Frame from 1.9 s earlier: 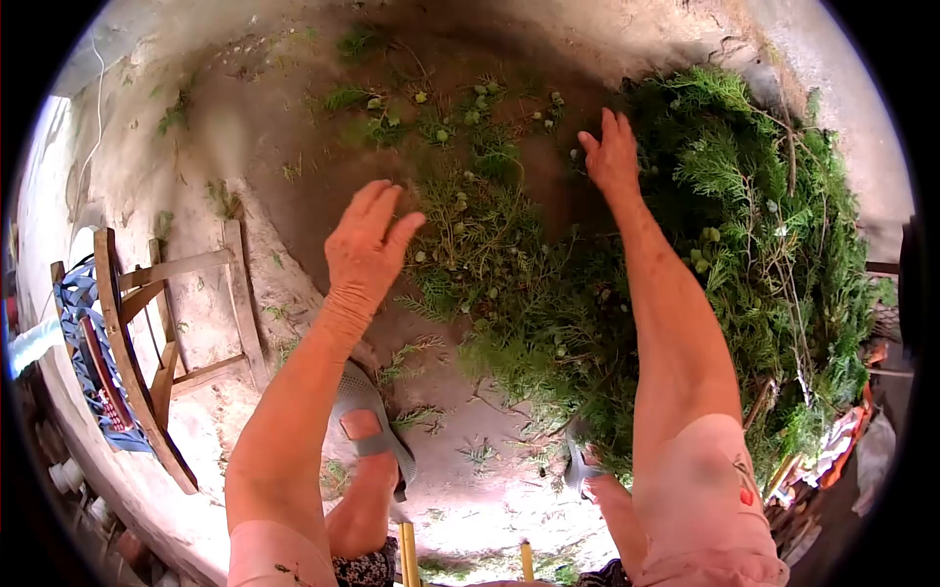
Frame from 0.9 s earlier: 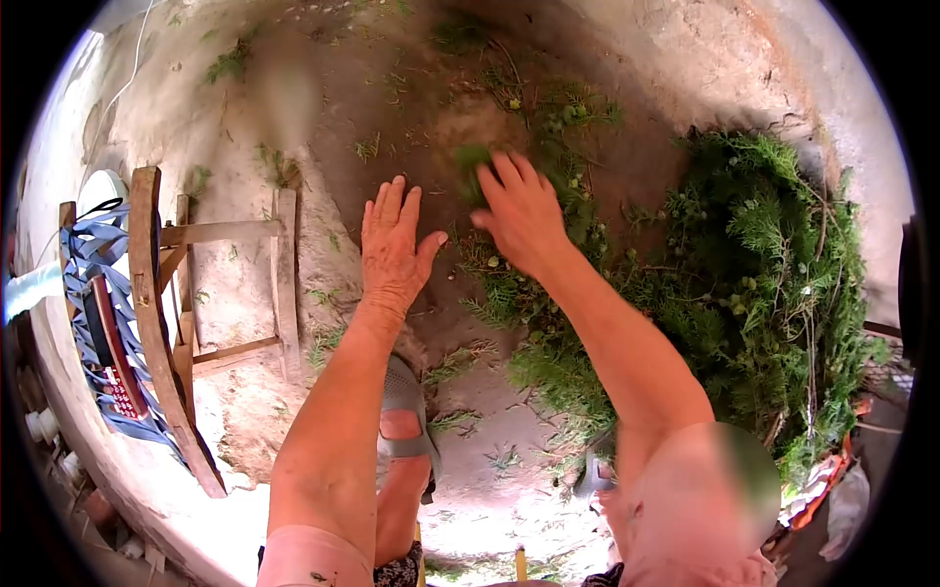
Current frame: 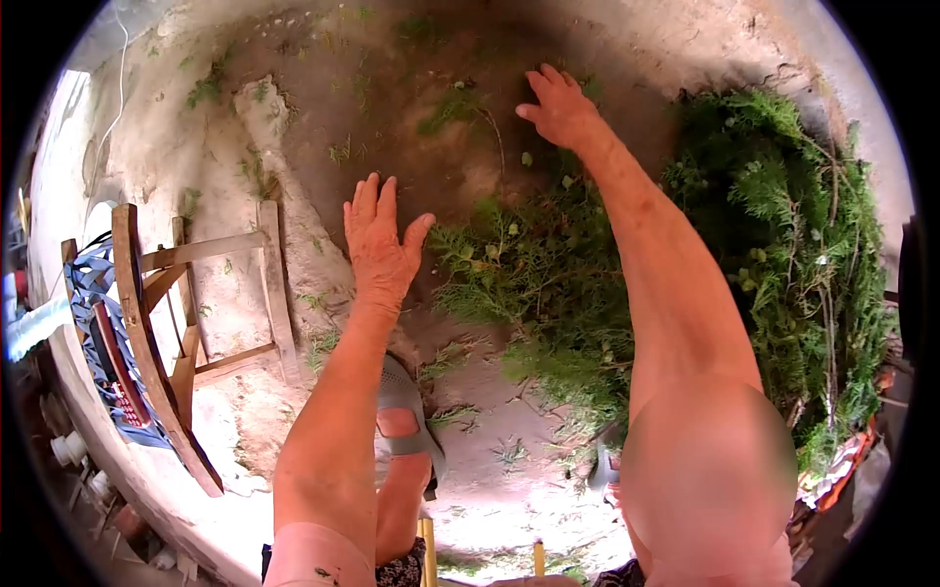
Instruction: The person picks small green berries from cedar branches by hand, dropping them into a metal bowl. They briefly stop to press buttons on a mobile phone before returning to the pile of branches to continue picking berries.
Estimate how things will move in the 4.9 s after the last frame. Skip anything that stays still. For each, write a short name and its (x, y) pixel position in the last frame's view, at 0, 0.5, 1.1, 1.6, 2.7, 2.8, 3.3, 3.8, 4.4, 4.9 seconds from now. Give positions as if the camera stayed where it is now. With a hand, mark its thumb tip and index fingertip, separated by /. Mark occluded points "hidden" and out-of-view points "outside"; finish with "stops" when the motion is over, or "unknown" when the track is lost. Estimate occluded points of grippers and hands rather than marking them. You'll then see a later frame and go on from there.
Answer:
loose cedar clippings: (536, 271) (535, 279) (547, 337) (564, 410) (565, 419) (550, 432) (554, 446) (560, 447) (551, 472) (583, 568)
left hand: (427, 213)/(389, 178) (450, 243)/(416, 200) (541, 289)/(523, 238) (562, 453)/(546, 426) (579, 335)/(557, 291) (577, 374)/(557, 334) (574, 426)/(552, 396) (529, 430)/(505, 405) (558, 510)/(562, 494) outside
right hand: (523, 96)/(531, 82) (468, 170)/(473, 146) (533, 257)/(538, 234) (567, 440)/(556, 420) (587, 300)/(599, 284) (563, 367)/(571, 357) (564, 390)/(573, 375) (533, 399)/(557, 372) (568, 494)/(582, 475) outside

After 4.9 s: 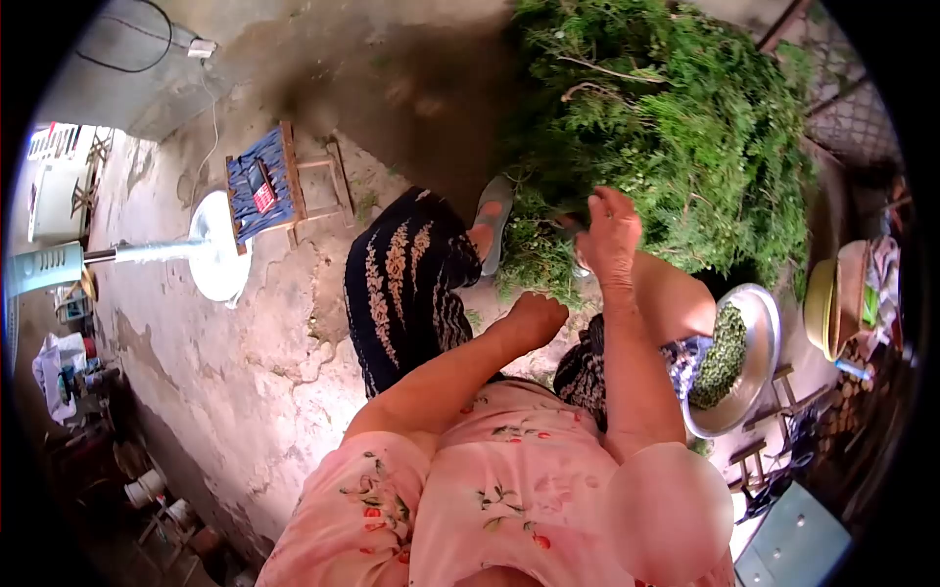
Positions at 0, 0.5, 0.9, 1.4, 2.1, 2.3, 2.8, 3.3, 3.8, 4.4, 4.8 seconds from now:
left hand: (548, 331)/(549, 319) (525, 376)/(526, 369) (520, 374)/(519, 371) (524, 375)/(522, 365) (512, 372)/(507, 362) (511, 368)/(509, 357) (526, 364)/(527, 363) (523, 367)/(526, 363) (539, 373)/(541, 367) (543, 390)/(540, 379) (535, 385)/(524, 373)
right hand: (588, 201)/(595, 194) (663, 265)/(665, 247) (651, 276)/(651, 257) (682, 276)/(678, 261) (676, 278)/(671, 263) (676, 275)/(669, 262) (689, 283)/(682, 273) (684, 292)/(678, 285) (713, 331)/(709, 321) (680, 390)/(674, 388) (682, 394)/(676, 391)

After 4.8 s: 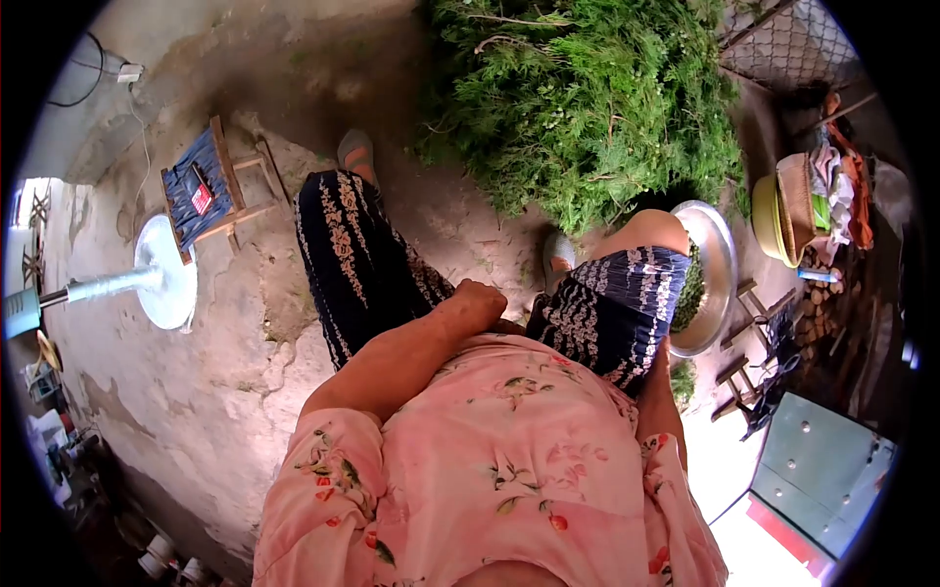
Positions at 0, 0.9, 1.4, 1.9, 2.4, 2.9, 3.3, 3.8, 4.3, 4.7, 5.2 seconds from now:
loose cedar clippings: (536, 183) (536, 183) (536, 183) (536, 183) (536, 183) (536, 183) (536, 183) (536, 183) (536, 183) (536, 183) (520, 166)
left hand: (501, 321)/(487, 312) (579, 141)/(579, 124) (591, 157)/(601, 144) (603, 170)/(615, 158) (603, 176)/(618, 165) (599, 179)/(613, 170) (599, 181)/(612, 172) (605, 185)/(616, 177) (605, 210)/(620, 203) (592, 230)/(593, 219) (592, 212)/(588, 206)
right hand: (652, 305)/(644, 305) (740, 311)/(738, 300) (643, 312)/(640, 309) (590, 276)/(595, 277) (655, 269)/(659, 262) (597, 285)/(608, 272) (585, 411)/(584, 412) (604, 281)/(615, 268) (605, 261)/(609, 255) (539, 224)/(530, 205) (519, 186)/(525, 175)

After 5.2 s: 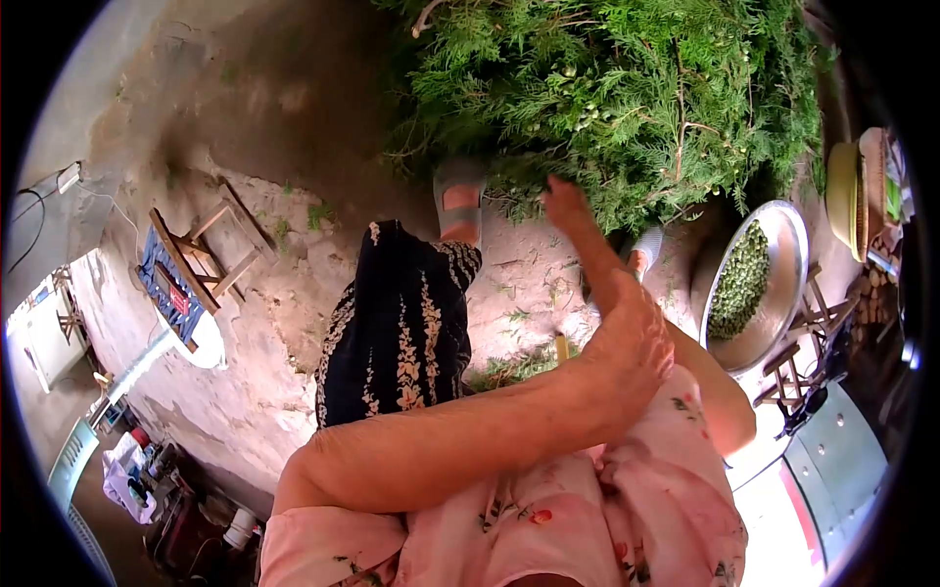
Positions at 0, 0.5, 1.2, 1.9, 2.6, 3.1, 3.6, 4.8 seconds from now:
loose cedar clippings: (536, 183) (540, 187) (558, 207) (567, 220) stops
cedar branch with forked brown stem: (680, 95) (680, 95) (680, 95) (674, 54) (667, 111) stops
small cedar sprig with berries: hidden hidden hidden hidden (729, 49) (700, 25) (848, 122) (870, 178)
left hand: (623, 364)/(623, 336) (627, 377)/(628, 350) (644, 375)/(643, 348) (668, 304)/(689, 290) (645, 215)/(654, 184) (643, 84)/(634, 47) (718, 17)/(714, 35) (809, 224)/(817, 165)
right hand: (540, 195)/(549, 173) (563, 202)/(560, 178) (593, 200)/(612, 185) (676, 174)/(662, 174) (651, 219)/(649, 227) (704, 71)/(715, 73) (765, 198)/(737, 225) (818, 218)/(799, 223)

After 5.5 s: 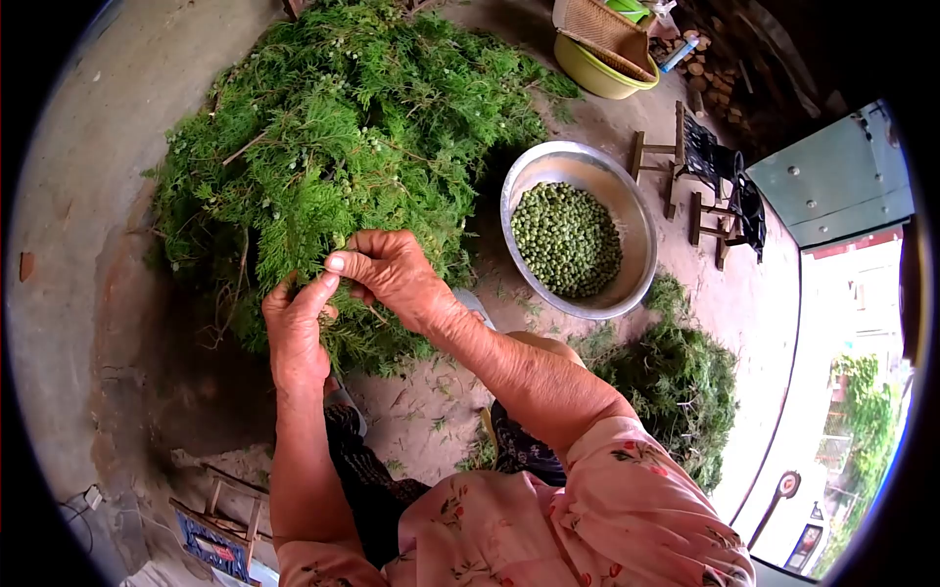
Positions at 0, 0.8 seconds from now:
right hand: (330, 258)/(343, 275) (344, 244)/(344, 238)

